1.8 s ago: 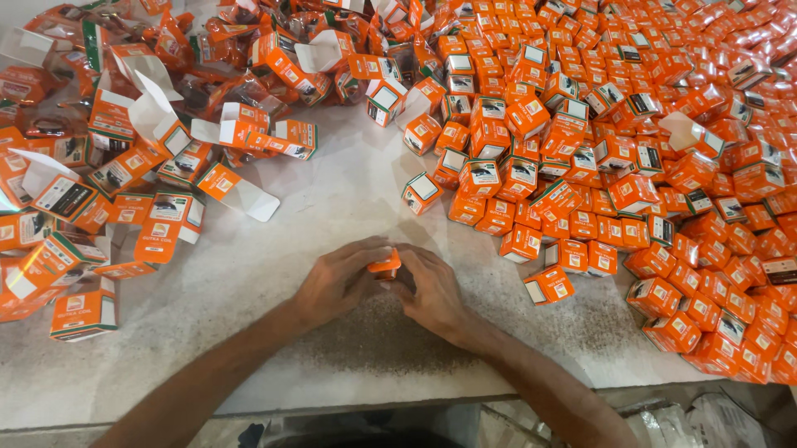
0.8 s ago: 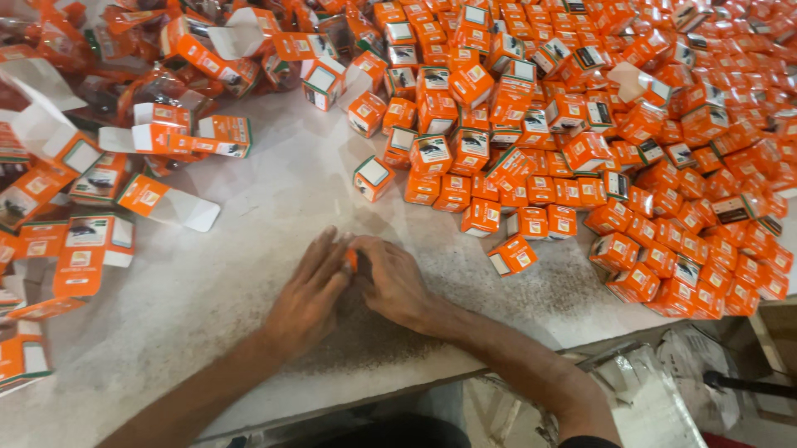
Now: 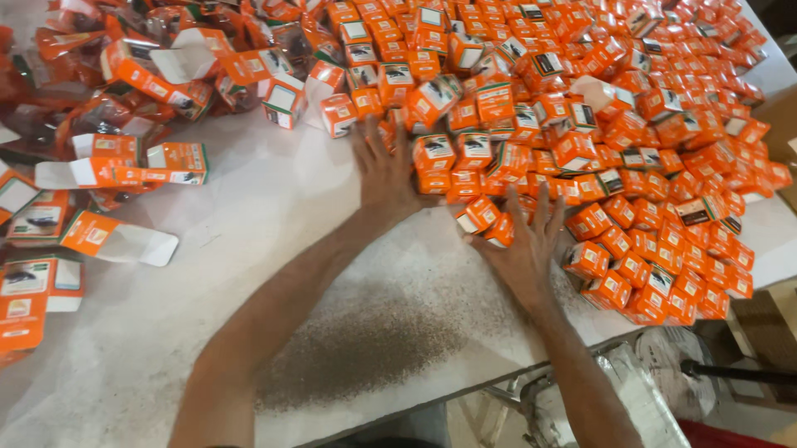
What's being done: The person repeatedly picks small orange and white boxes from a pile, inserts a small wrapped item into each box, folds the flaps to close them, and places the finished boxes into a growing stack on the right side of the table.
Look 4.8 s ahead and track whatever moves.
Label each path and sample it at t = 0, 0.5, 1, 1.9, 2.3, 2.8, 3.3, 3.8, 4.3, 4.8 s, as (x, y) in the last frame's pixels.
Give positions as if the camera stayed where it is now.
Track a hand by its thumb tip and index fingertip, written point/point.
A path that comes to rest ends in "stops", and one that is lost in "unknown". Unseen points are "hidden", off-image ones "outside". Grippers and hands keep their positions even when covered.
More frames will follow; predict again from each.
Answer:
small orange and white box: (284, 100) (255, 68) (338, 237) (303, 253) (328, 236) (375, 219) (350, 272) (330, 263) (329, 261) (324, 266)
small orange and white box: hidden hidden hidden (151, 126) (134, 133) (104, 144) stops
orange plastic-wrapped item: hidden hidden hidden (298, 212) (298, 212) (321, 205) (332, 277) (326, 270) (330, 262) (320, 268)
left hand: (441, 203)/(397, 121) (325, 121)/(291, 81) (328, 288)/(331, 227) (214, 128)/(176, 101) (177, 192)/(165, 123) (314, 207)/(328, 185) (317, 296)/(322, 284) (323, 270)/(322, 248) (325, 257)/(317, 252) (313, 254)/(320, 260)
right hand: (467, 243)/(512, 189) (460, 228)/(524, 197) (353, 235)/(335, 218) (306, 281)/(308, 236) (325, 260)/(334, 221) (365, 243)/(381, 204) (329, 297)/(326, 253) (330, 295)/(325, 250) (328, 292)/(339, 247) (344, 291)/(324, 257)

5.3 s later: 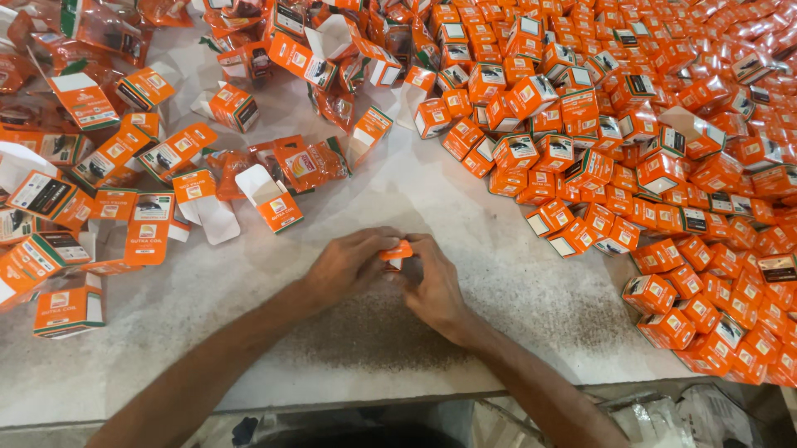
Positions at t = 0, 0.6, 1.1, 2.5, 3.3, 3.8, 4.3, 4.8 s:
small orange and white box: (396, 254) (396, 254) (425, 217) (477, 177) stops
small orange and white box: (274, 205) (274, 205) (274, 205) (400, 253) (379, 247) (380, 249) (393, 254) (413, 223)
orange plastic-wrapped item: (313, 163) (313, 163) (313, 163) (381, 254) (372, 251) (373, 253) hidden hidden
left hand: (392, 260)/(395, 238) (385, 283)/(390, 257) (335, 249)/(328, 204) (374, 284)/(381, 245) (379, 243)/(369, 239) (379, 246)/(380, 234) (380, 270)/(382, 253) (361, 239)/(366, 211)
right hand: (391, 272)/(409, 247) (391, 273)/(415, 239) (419, 239)/(441, 199) (384, 276)/(390, 243) (389, 280)/(390, 241) (385, 274)/(390, 246) (387, 273)/(411, 245) (409, 236)/(428, 195)

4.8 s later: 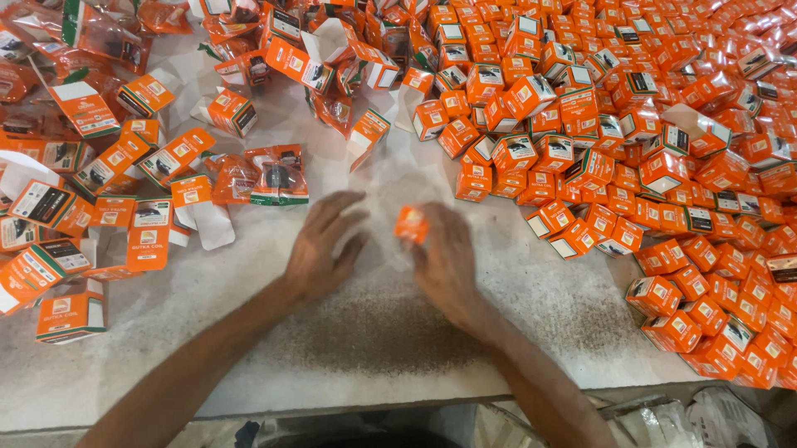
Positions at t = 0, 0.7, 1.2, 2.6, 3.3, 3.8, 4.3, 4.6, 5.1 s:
small orange and white box: (412, 225) (456, 196) stops
small orange and white box: (367, 136) (383, 256) (383, 258) (379, 253) (381, 261) (384, 257) (418, 198) stops
small orange and white box: (196, 198) (196, 198) (196, 198) (196, 198) (196, 198) (196, 198) (181, 195) (233, 199) (358, 257)
orange plastic-wrapped item: (279, 175) (279, 175) (337, 212) (373, 256) hidden hidden hidden hidden hidden
orange plastic-wrapped item: (233, 178) (233, 178) (233, 178) (233, 178) (233, 178) (233, 178) (233, 178) (233, 178) (258, 180)
left hand: (360, 242)/(365, 214) (309, 200)/(285, 146) (337, 232)/(325, 224) (369, 263)/(376, 251) (381, 289)/(381, 259) (375, 285)/(375, 265) (216, 222)/(196, 188) (211, 200)/(207, 196) (236, 201)/(262, 167)
right hand: (409, 239)/(427, 197) (373, 282)/(385, 238) (383, 287)/(390, 241) (391, 281)/(384, 247) (391, 280)/(404, 245) (388, 276)/(407, 243) (418, 230)/(436, 189) (370, 275)/(386, 222) (370, 284)/(377, 237)

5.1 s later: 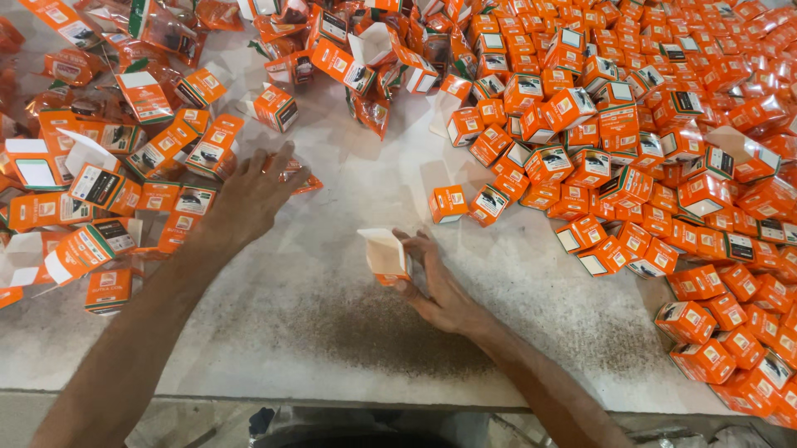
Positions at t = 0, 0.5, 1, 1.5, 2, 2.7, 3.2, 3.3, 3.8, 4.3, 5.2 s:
small orange and white box: (387, 258) (411, 265) (409, 255) (404, 258) (401, 265) (401, 268) (400, 271) (393, 272) (392, 269) (401, 273) (398, 267)
orange plastic-wrapped item: (296, 175) (377, 273) (401, 264) (398, 266) (402, 268) (403, 276) (394, 268) (389, 266) (386, 267) hidden hidden
left hand: (271, 194)/(299, 163) (386, 289)/(357, 271) (397, 286)/(408, 263) (398, 291)/(399, 260) (387, 294)/(391, 263) (402, 267)/(402, 256) (394, 269)/(396, 258) (393, 273)/(363, 239) (374, 281)/(391, 269) (386, 273)/(401, 256) (375, 299)/(393, 281)
right hand: (395, 285)/(404, 240) (402, 289)/(400, 254) (404, 291)/(405, 256) (405, 285)/(405, 250) (405, 289)/(403, 250) (400, 293)/(402, 252) (398, 302)/(398, 258) (398, 300)/(404, 253) (409, 290)/(401, 256) (403, 295)/(407, 266) (406, 285)/(404, 247)

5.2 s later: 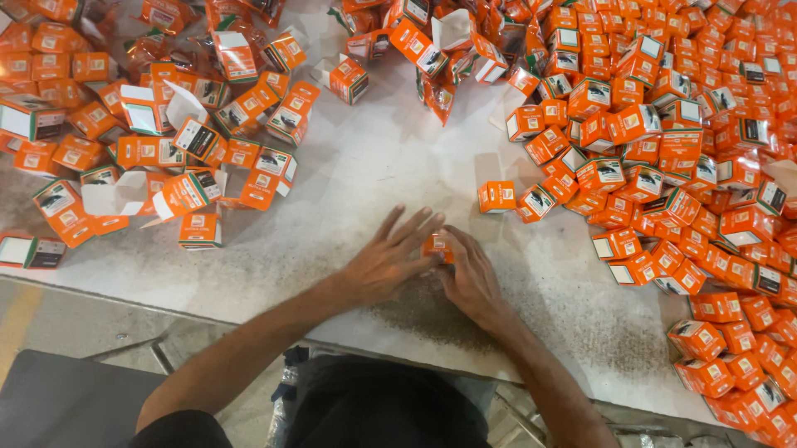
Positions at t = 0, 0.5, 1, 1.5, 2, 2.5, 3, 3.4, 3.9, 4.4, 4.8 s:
small orange and white box: (438, 246) (497, 197) (497, 197) (497, 197) (497, 197) (497, 197) (497, 197) (497, 197) (497, 197) hidden hidden
small orange and white box: (269, 177) (392, 228) (433, 231) (436, 238) (430, 233) (424, 231) (423, 234) (425, 238) (429, 241) (481, 193) (520, 197)
small orange and white box: (347, 80) (347, 80) (347, 80) (347, 80) (347, 80) (347, 80) (347, 80) (347, 80) (347, 80) (409, 141) (458, 190)
orange plastic-wrapped item: (436, 97) (436, 97) (427, 108) (426, 250) (430, 237) (425, 235) hidden hidden hidden hidden hidden
left hand: (412, 271)/(432, 258) (374, 231)/(384, 209) (431, 141)/(442, 121) (420, 264)/(410, 244) (413, 254)/(428, 233) (413, 231)/(419, 218) (406, 226)/(417, 228) (415, 255)/(429, 229) (412, 261)/(419, 248) (376, 123)/(364, 84) (424, 219)/(451, 199)
right hand: (440, 262)/(447, 228) (403, 261)/(421, 219) (428, 252)/(438, 215) (426, 261)/(432, 223) (424, 261)/(430, 225) (425, 257)/(448, 218) (424, 257)/(429, 224) (424, 260)/(437, 234) (425, 260)/(444, 235) (469, 212)/(489, 178) (443, 229)/(469, 190)

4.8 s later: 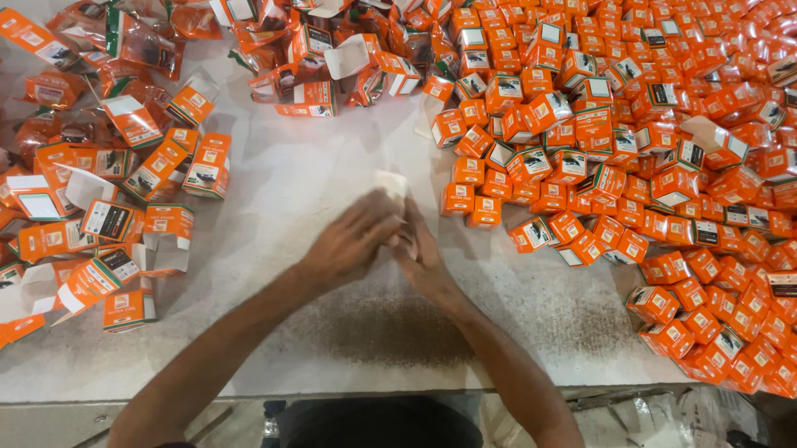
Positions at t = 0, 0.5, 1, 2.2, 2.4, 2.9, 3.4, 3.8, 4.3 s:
small orange and white box: (394, 205) (398, 228) (392, 251) (376, 240) (375, 243) (372, 248) (380, 255) (372, 256) (444, 189)
small orange and white box: (397, 73) (397, 73) (397, 73) (397, 73) (397, 73) (397, 73) (397, 73) (397, 73) (402, 133)
orange plastic-wrapped item: (365, 87) (365, 160) (364, 258) (377, 245) hidden hidden hidden hidden hidden
left hand: (371, 239)/(391, 215) (376, 137)/(398, 108) (369, 265)/(350, 249) (379, 245)/(373, 238) (373, 246)/(371, 240) (370, 241)/(377, 227) (371, 270)/(372, 258) (370, 293)/(373, 272) (392, 150)/(395, 114)
right hand: (390, 246)/(409, 201) (394, 249)/(407, 213) (381, 269)/(387, 237) (382, 269)/(396, 230) (389, 270)/(383, 236) (382, 269)/(383, 241) (380, 275)/(396, 225) (375, 282)/(384, 230) (445, 212)/(462, 175)

